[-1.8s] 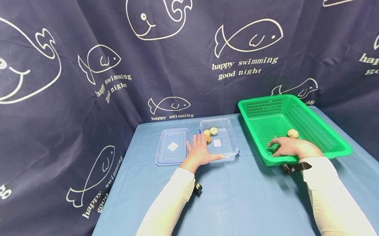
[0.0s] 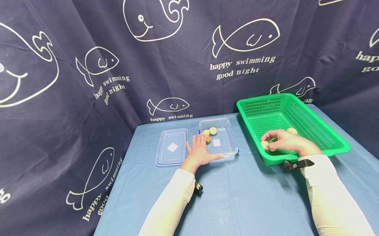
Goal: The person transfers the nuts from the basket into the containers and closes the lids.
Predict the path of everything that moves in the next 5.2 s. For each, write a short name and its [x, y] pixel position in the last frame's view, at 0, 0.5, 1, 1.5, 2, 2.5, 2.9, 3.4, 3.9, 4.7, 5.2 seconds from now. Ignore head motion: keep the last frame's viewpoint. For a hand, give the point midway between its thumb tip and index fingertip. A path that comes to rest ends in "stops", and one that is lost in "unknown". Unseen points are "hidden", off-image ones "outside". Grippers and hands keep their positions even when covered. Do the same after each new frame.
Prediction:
pale round nut: [265, 145] [266, 137] [257, 131] [246, 125] [230, 125] [218, 124] [222, 137] [227, 153] stops
right hand: [269, 145] [270, 136] [260, 129] [249, 124] [233, 123] [221, 123] [219, 120] [236, 115] [292, 107] [311, 93] [306, 100]

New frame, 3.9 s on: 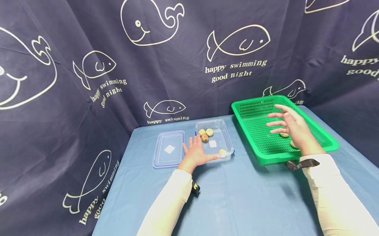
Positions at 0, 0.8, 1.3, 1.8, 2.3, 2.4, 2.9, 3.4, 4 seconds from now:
right hand: [283, 108] [300, 94] [296, 101] [291, 105] [292, 108] [292, 108] [287, 114] [284, 126] [285, 125]

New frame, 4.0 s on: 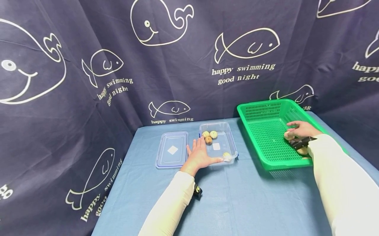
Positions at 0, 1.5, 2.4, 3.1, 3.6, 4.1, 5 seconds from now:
pale round nut: [289, 136] [279, 120] [248, 116] [229, 118] [222, 118] [208, 156] [208, 156]
right hand: [291, 130] [284, 116] [253, 112] [233, 114] [229, 114] [242, 111] [293, 119]

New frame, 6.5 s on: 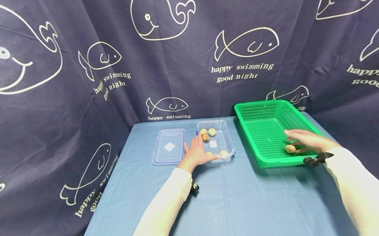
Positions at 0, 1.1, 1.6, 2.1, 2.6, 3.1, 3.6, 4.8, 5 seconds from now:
pale oval nut: [290, 149] [289, 148] [287, 139] [279, 131] [266, 125] [254, 122] [241, 120] [214, 150] [214, 150]
right hand: [290, 133] [291, 145] [290, 138] [283, 130] [269, 124] [256, 121] [241, 119] [246, 115] [263, 117]

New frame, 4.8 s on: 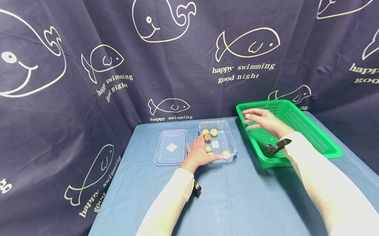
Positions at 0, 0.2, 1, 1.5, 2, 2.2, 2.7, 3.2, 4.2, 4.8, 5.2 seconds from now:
pale oval nut: hidden hidden hidden hidden hidden hidden [288, 157] [280, 154] [261, 133] [242, 124] [227, 123]
right hand: [248, 115] [265, 117] [294, 129] [293, 140] [283, 148] [284, 151] [289, 162] [284, 154] [267, 133] [248, 125] [234, 123]

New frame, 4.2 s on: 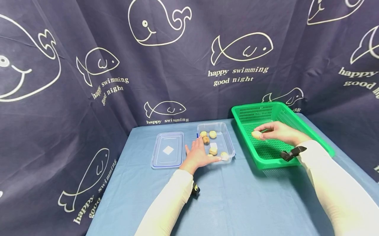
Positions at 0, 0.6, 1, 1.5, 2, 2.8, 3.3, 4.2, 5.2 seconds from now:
pale oval nut: [257, 134] [237, 126] [223, 125] [205, 138] stops
clear plastic container: [216, 142] [216, 142] [216, 142] [216, 142] [215, 141] [208, 141] stops
right hand: [262, 135] [243, 127] [229, 125] [224, 125] [226, 129] [222, 142] [221, 142] [205, 126] [178, 134]

